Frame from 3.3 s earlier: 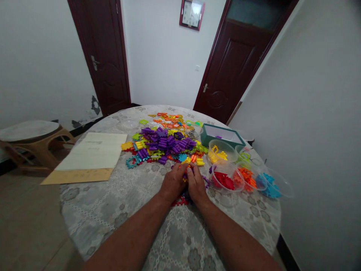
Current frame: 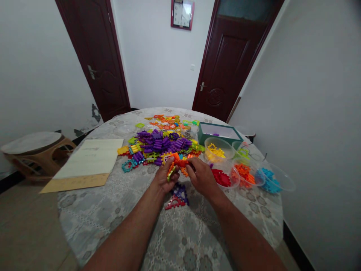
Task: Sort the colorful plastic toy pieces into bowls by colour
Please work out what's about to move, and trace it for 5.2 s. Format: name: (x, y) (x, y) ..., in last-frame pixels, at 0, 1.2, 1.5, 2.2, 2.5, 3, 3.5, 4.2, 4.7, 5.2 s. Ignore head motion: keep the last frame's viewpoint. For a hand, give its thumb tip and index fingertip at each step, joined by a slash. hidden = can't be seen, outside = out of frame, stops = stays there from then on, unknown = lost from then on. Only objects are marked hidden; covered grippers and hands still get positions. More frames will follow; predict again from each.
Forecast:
handful of mixed-colour toy pieces: (171, 167) (180, 171) (180, 172) (183, 173) (183, 174) (184, 176) (184, 173) (185, 175) stops
small purple spiky piece: hidden hidden hidden hidden hidden hidden hidden (186, 166) (187, 165) (209, 161)
orange ridged toy piece: (175, 158) (190, 165) (189, 165) (236, 173) (258, 177) hidden hidden hidden hidden hidden
yellow ring gear piece: hidden hidden hidden (179, 164) (182, 166) (189, 164) (199, 157) hidden hidden hidden
left hand: (175, 157)/(174, 161) (188, 165)/(184, 166) (187, 161)/(185, 164) (189, 165)/(185, 167) (191, 169)/(188, 170) (192, 167)/(190, 168) (185, 160)/(187, 167) (184, 159)/(189, 168) (182, 159)/(189, 168) (188, 164)/(189, 169)
right hand: (188, 166)/(183, 164) (203, 159)/(200, 154) (189, 166)/(186, 164) (251, 157)/(249, 152) (209, 157)/(206, 155) (192, 164)/(190, 160) (206, 155)/(203, 154) (210, 156)/(206, 153) (192, 168)/(188, 159) (214, 158)/(210, 153)

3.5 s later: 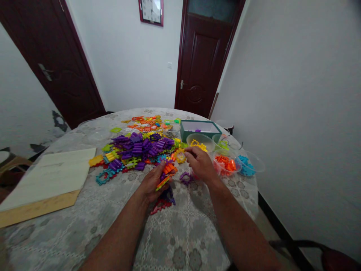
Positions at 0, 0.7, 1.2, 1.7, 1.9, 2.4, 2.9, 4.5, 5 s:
small purple spiky piece: hidden (168, 167) (168, 165) (190, 158) (199, 151) (190, 160) (202, 158) hidden hidden
right hand: (186, 153)/(183, 152) (190, 154)/(186, 150) (174, 168)/(169, 160) (195, 155)/(191, 150) (205, 149)/(201, 147) (192, 156)/(189, 156) (204, 153)/(203, 152) (180, 158)/(181, 156) unknown

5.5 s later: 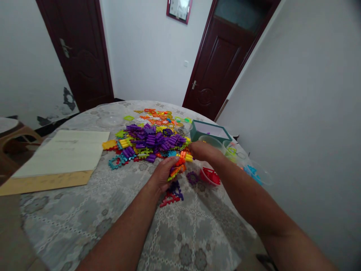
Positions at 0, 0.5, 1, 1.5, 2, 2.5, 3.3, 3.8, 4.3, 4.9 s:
handful of mixed-colour toy pieces: (177, 169) (177, 170) (179, 168) (179, 170) (178, 172) (180, 171) (181, 178) (177, 174) (177, 173) (183, 169)
orange ring gear piece: hidden hidden hidden (181, 171) (179, 175) (213, 152) hidden hidden hidden hidden
orange ridged toy piece: (180, 162) (181, 162) (183, 162) (184, 163) (184, 163) (188, 162) (192, 168) (223, 152) (244, 173) hidden
lime green gear piece: hidden (174, 177) (175, 177) (176, 178) (176, 180) (182, 176) (183, 182) (180, 176) (181, 175) (189, 170)
purple ridged toy piece: hidden hidden hidden hidden hidden (177, 173) (180, 178) (176, 173) (176, 171) (183, 167)
left hand: (181, 158)/(181, 160) (181, 159)/(181, 161) (183, 159)/(182, 162) (183, 160)/(182, 162) (185, 160)/(183, 164) (186, 159)/(184, 161) (189, 163)/(190, 163) (183, 159)/(184, 161) (178, 154)/(181, 160) (183, 172)/(186, 162)

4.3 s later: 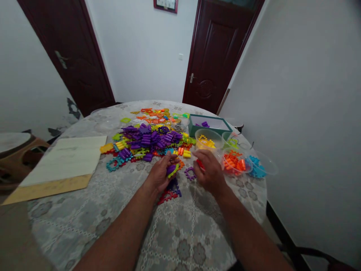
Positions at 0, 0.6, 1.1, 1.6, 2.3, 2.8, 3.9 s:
purple ring gear piece: (190, 174) (190, 174) (190, 174) (190, 174) (190, 174) hidden (176, 186)
lime green gear piece: (173, 172) (180, 167) (230, 137) (234, 144) hidden hidden hidden
purple ridged toy piece: (171, 169) (177, 164) (178, 164) (183, 166) (206, 137) stops
left hand: (172, 151)/(177, 157) (178, 169)/(180, 158) (182, 167)/(179, 155) (183, 161)/(183, 154) (160, 148)/(162, 152) (155, 146)/(158, 151) (167, 208)/(173, 176)
right hand: (198, 162)/(193, 154) (185, 168)/(178, 164) (234, 141)/(232, 136) (194, 164)/(190, 156) (210, 136)/(208, 137) (191, 181)/(184, 176) (178, 193)/(173, 179)

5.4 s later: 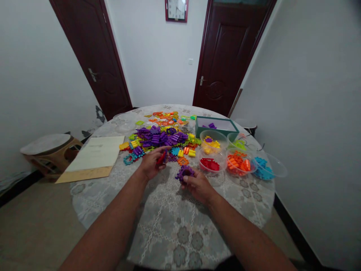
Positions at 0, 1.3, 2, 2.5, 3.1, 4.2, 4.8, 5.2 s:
purple ring gear piece: (186, 174) (189, 165) (215, 128) hidden hidden hidden hidden hidden
red triangular toy piece: (161, 159) hidden hidden hidden hidden hidden (163, 167) (165, 168)
bunch of dark purple toy pieces: (182, 176) (171, 165) (175, 167) (175, 166) (175, 166) (175, 165) stops
left hand: (166, 157)/(170, 149) (176, 161)/(173, 162) (176, 161)/(175, 164) (175, 159)/(174, 163) (175, 159)/(175, 163) (174, 155)/(176, 160) (171, 160)/(175, 156) (170, 166)/(176, 156)
right hand: (183, 178)/(183, 172) (189, 170)/(191, 157) (213, 132)/(215, 124) (207, 141)/(207, 141) (209, 142)/(208, 140) (180, 167)/(177, 157) (182, 165)/(180, 159) (179, 165)/(178, 167)

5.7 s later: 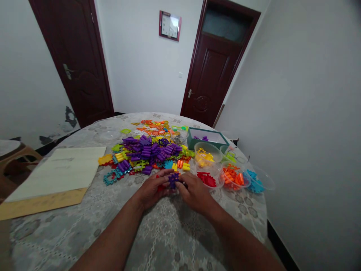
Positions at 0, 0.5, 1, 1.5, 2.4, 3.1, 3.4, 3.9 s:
red triangular toy piece: (164, 189) (165, 186) (171, 177) (173, 178) (201, 177) hidden hidden hidden
bunch of dark purple toy pieces: (174, 181) (200, 137) (206, 130) hidden hidden hidden hidden hidden
left hand: (172, 178)/(173, 171) (166, 186)/(172, 174) (173, 183)/(174, 173) (174, 177)/(172, 173) (172, 178)/(171, 177) (114, 158)/(110, 152) (119, 158)/(117, 156) (125, 161)/(123, 162)
right hand: (178, 183)/(177, 186) (203, 136)/(203, 139) (205, 128)/(207, 129) (188, 149)/(185, 148) (204, 178)/(203, 176) (166, 234)/(155, 235) (165, 236)/(156, 239) (161, 237)/(153, 239)

